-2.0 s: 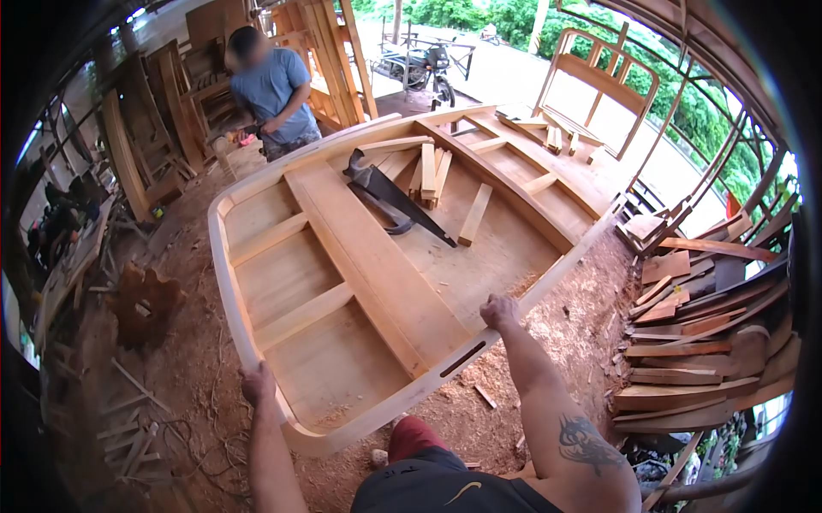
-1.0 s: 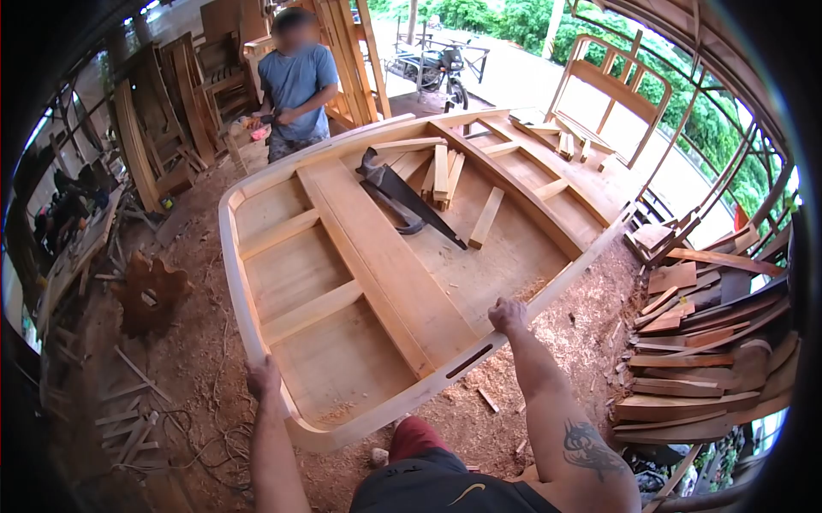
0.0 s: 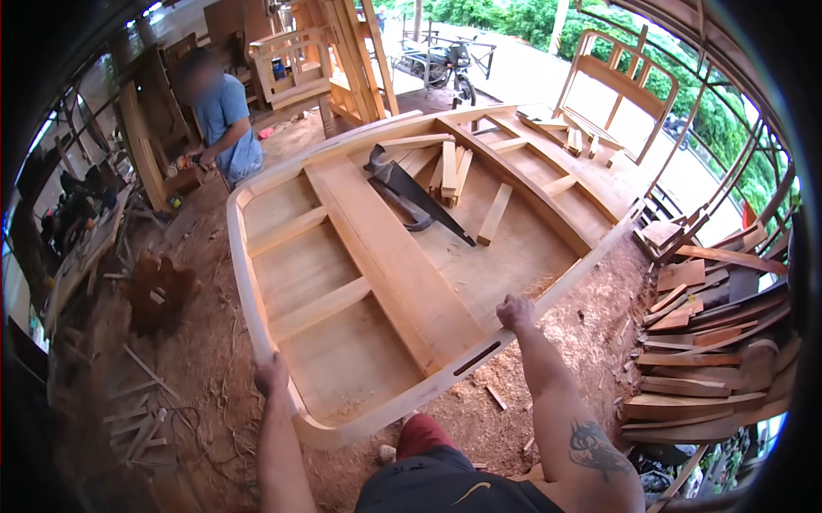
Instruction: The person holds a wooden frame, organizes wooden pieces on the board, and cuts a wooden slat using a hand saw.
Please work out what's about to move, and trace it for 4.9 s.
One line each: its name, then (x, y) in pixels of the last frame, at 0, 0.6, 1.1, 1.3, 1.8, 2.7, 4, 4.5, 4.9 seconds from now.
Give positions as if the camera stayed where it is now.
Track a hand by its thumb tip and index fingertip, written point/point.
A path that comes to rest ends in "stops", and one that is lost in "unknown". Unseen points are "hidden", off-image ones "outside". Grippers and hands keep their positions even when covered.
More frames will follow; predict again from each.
left hand: (275, 353)/(258, 361) (275, 352)/(256, 361) (274, 352)/(258, 362) (274, 352)/(259, 362) (275, 352)/(260, 362) (275, 352)/(261, 363) outside/(522, 435) (411, 398)/(422, 372) (426, 402)/(430, 387)

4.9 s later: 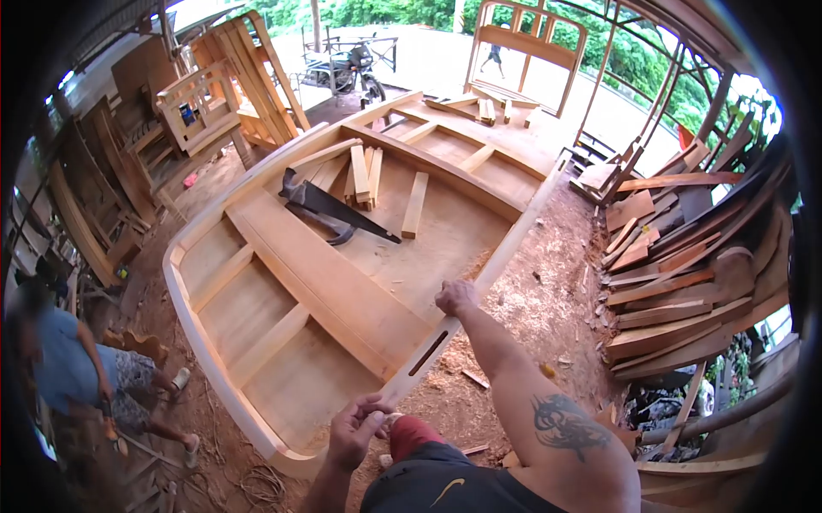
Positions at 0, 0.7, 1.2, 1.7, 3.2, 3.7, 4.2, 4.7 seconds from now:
left hand: (377, 413)/(379, 397) (379, 421)/(412, 399) outside/(553, 477) outside/(586, 480) (299, 408)/(278, 395) (258, 422)/(226, 417) stops

